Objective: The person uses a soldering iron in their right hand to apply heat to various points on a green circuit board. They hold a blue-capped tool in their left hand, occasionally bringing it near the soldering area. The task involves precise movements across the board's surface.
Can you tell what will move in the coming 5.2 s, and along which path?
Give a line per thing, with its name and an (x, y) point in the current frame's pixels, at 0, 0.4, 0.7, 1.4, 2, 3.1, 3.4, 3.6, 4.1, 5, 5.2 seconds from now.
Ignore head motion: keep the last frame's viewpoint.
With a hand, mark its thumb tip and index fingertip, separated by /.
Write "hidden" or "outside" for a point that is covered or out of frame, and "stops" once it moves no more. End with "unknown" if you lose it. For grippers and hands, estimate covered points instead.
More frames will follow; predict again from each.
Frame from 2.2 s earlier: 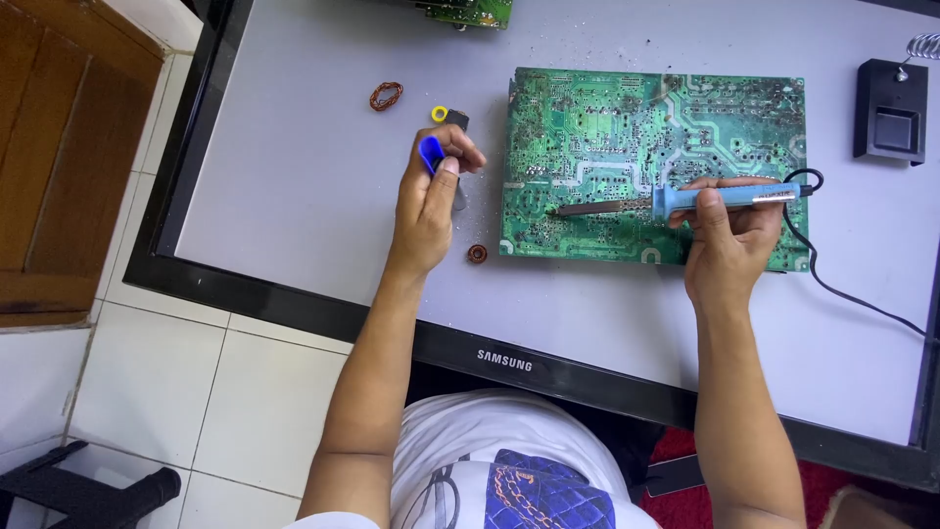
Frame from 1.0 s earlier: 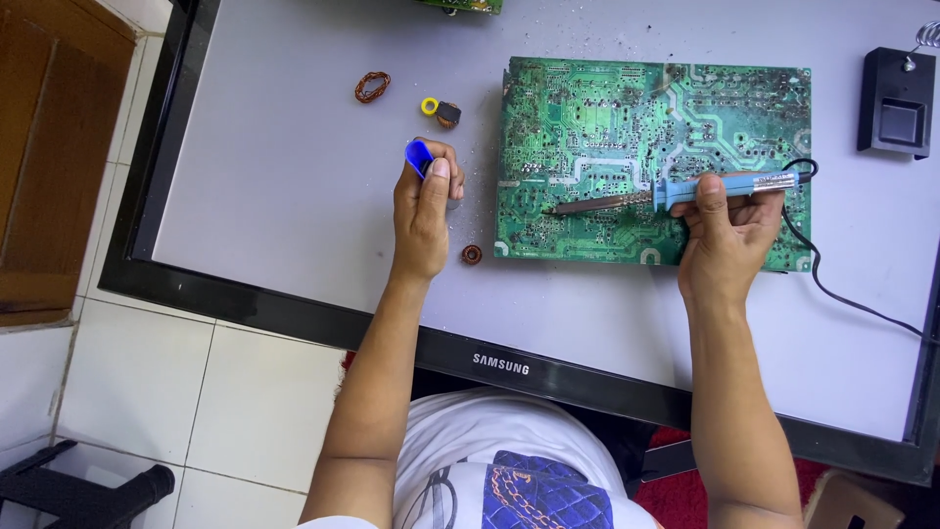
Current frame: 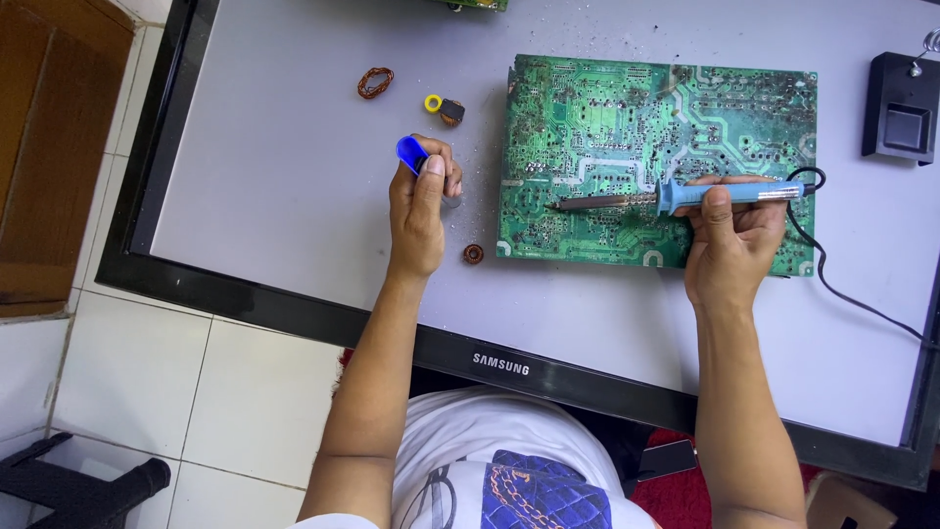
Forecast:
light blue soldering iron: (680, 195) (684, 207) (684, 209) (681, 201) (683, 204) (681, 213) (681, 212) (680, 215) (684, 207) (676, 204) (676, 205)
right hand: (719, 190)/(730, 189) (710, 202)/(740, 195) (721, 195)/(738, 192) (717, 192)/(740, 193) (712, 197)/(741, 193) (703, 219)/(729, 203) (700, 218)/(730, 203) (698, 222)/(724, 206) (708, 203)/(723, 194) (699, 202)/(717, 193) (699, 203)/(719, 194)

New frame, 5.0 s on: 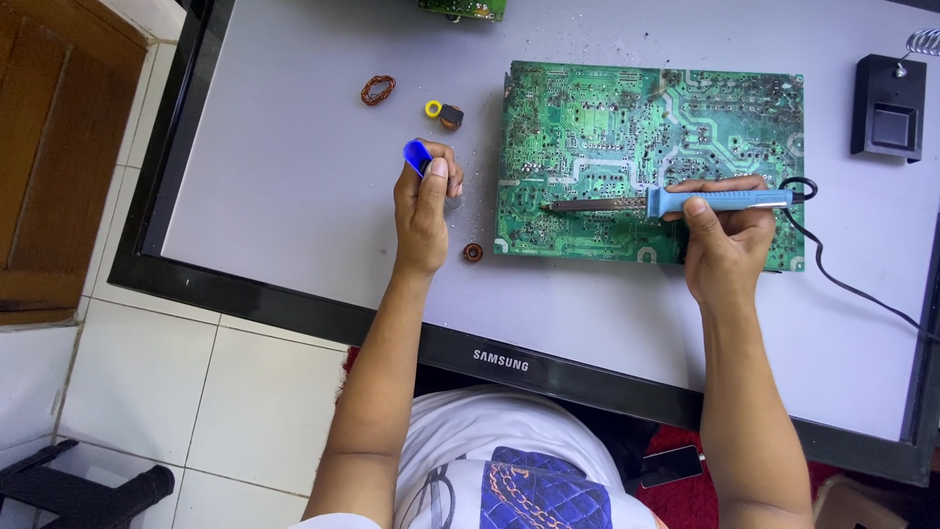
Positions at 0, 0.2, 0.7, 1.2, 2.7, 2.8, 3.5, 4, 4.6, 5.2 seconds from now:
light blue soldering iron: (670, 201) (669, 202) (671, 198) (679, 194) (672, 198) (672, 197) (674, 197) (674, 196) (670, 181) (670, 169)
right hand: (691, 199)/(709, 190) (691, 199)/(711, 190) (694, 193)/(706, 187) (702, 189)/(720, 187) (694, 194)/(713, 186) (696, 195)/(713, 186) (697, 194)/(714, 186) (697, 190)/(713, 189) (688, 170)/(714, 164) (680, 153)/(703, 144)

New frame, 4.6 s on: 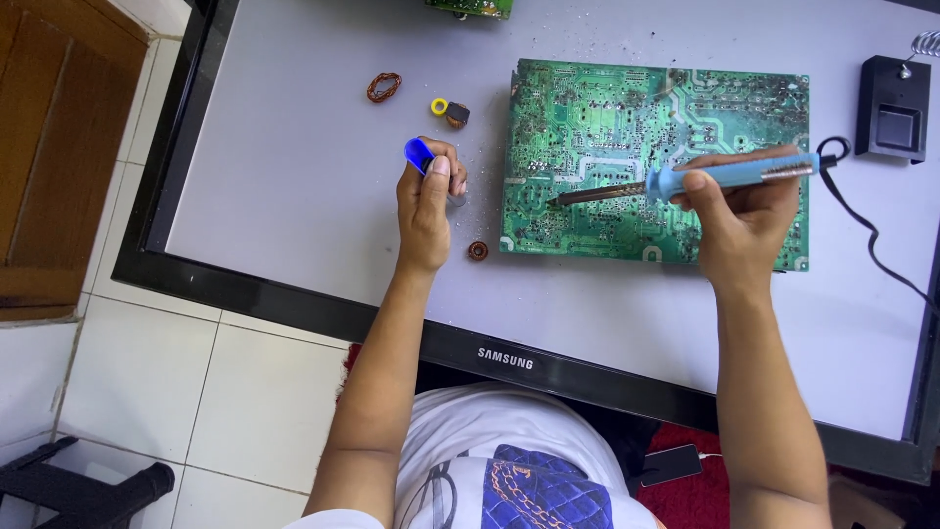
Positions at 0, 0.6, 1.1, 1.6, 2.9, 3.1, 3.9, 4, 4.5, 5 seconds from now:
light blue soldering iron: (676, 181) (675, 168) (668, 186) (707, 186) (701, 193) (692, 195) (691, 205) (691, 207) (697, 195) (695, 193)
right hand: (694, 169)/(720, 164) (686, 152)/(709, 144) (680, 175)/(697, 178) (729, 167)/(739, 181) (721, 174)/(733, 186) (711, 177)/(724, 186) (707, 201)/(724, 197) (709, 205)/(726, 200) (719, 185)/(738, 184) (718, 179)/(741, 182)

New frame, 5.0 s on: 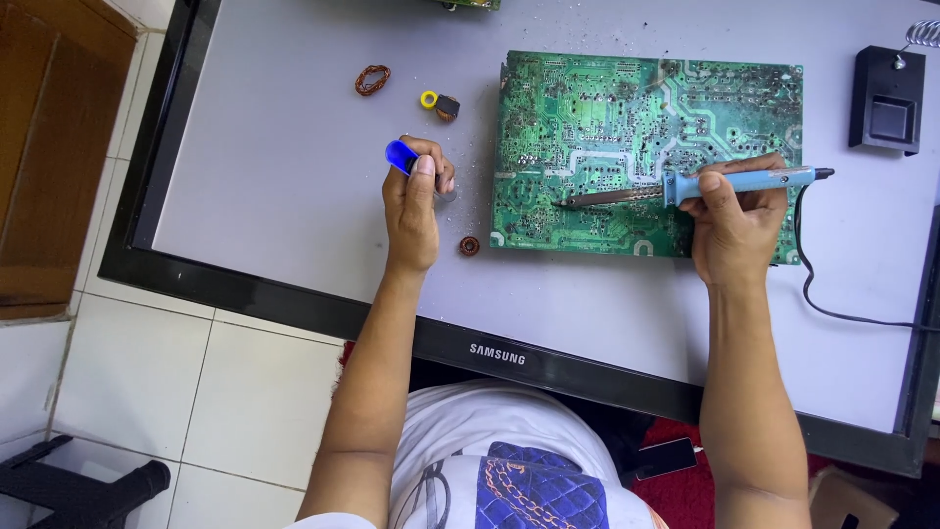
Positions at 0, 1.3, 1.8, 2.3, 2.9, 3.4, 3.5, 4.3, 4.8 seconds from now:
blue and gray desoldering pump: (419, 170) (390, 152) (522, 138) (547, 143) (412, 156) (443, 161) (447, 159) (450, 151) (431, 158)
left hand: (426, 161)/(440, 172) (388, 138)/(400, 150) (533, 123)/(549, 134) (593, 147)/(573, 137) (412, 133)/(426, 145) (423, 129)/(465, 172) (436, 125)/(473, 174) (466, 135)/(487, 141) (447, 144)/(462, 159)
right hand: (710, 172)/(734, 175) (698, 180)/(712, 179) (725, 186)/(734, 186) (729, 184)/(736, 185) (732, 172)/(729, 174) (703, 174)/(713, 176) (701, 177)/(711, 180) (704, 208)/(714, 196) (702, 192)/(716, 190)

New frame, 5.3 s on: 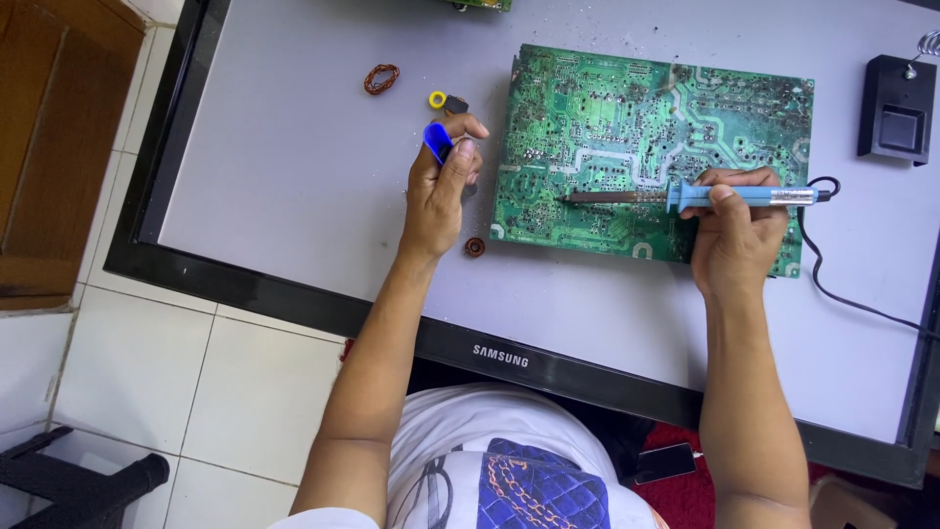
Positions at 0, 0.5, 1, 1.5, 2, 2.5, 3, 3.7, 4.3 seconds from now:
blue and gray desoldering pump: (449, 160) (436, 151) (526, 149) (526, 151) (526, 152) (532, 155) (563, 161) (418, 137) (429, 156)
left hand: (466, 146)/(484, 139) (446, 132)/(464, 127) (545, 130)/(566, 128) (542, 132)/(567, 123) (541, 134)/(566, 127) (545, 135)/(569, 128) (608, 177)/(599, 130) (420, 112)/(433, 111) (407, 109)/(424, 120)
right hand: (717, 186)/(731, 188) (713, 191)/(728, 189) (707, 184)/(718, 185) (714, 179)/(724, 181) (708, 181)/(727, 184) (732, 176)/(742, 183) (733, 179)/(740, 186) (739, 173)/(742, 183) (741, 175)/(743, 184)

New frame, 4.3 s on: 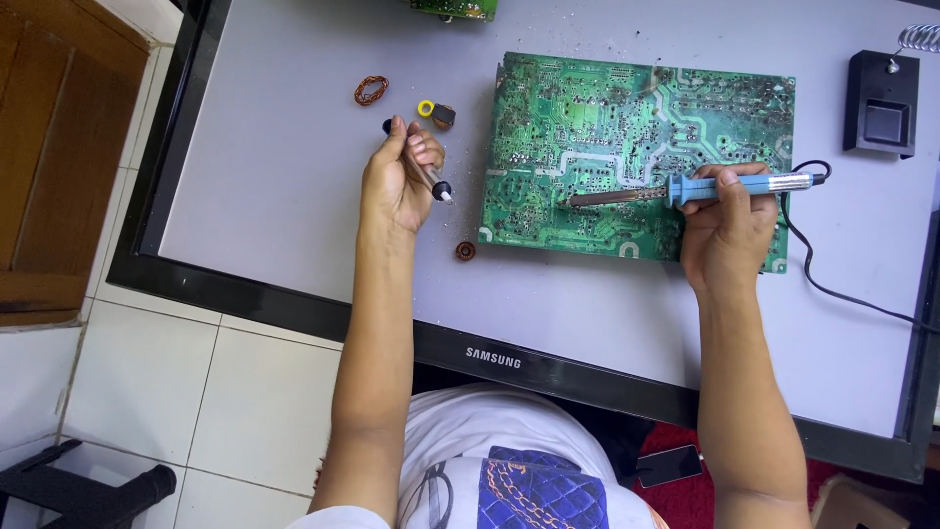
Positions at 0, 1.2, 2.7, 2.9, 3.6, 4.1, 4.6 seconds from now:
light blue soldering iron: (690, 188) (725, 183) (717, 182) (721, 182) (707, 189) (697, 170) (660, 141)
blue and gray desoldering pump: (420, 163) (430, 144) (443, 146) (441, 146) (443, 146) (445, 158) (437, 155)
left hand: (398, 118)/(414, 128) (410, 117)/(445, 149) (441, 126)/(476, 149) (447, 134)/(469, 131) (449, 137)/(467, 154) (453, 148)/(466, 159) (445, 147)/(456, 163)
right hand: (725, 172)/(728, 181) (772, 169)/(773, 166) (753, 163)/(781, 167) (761, 164)/(791, 167) (744, 179)/(785, 166) (730, 133)/(785, 133) (650, 123)/(701, 99)

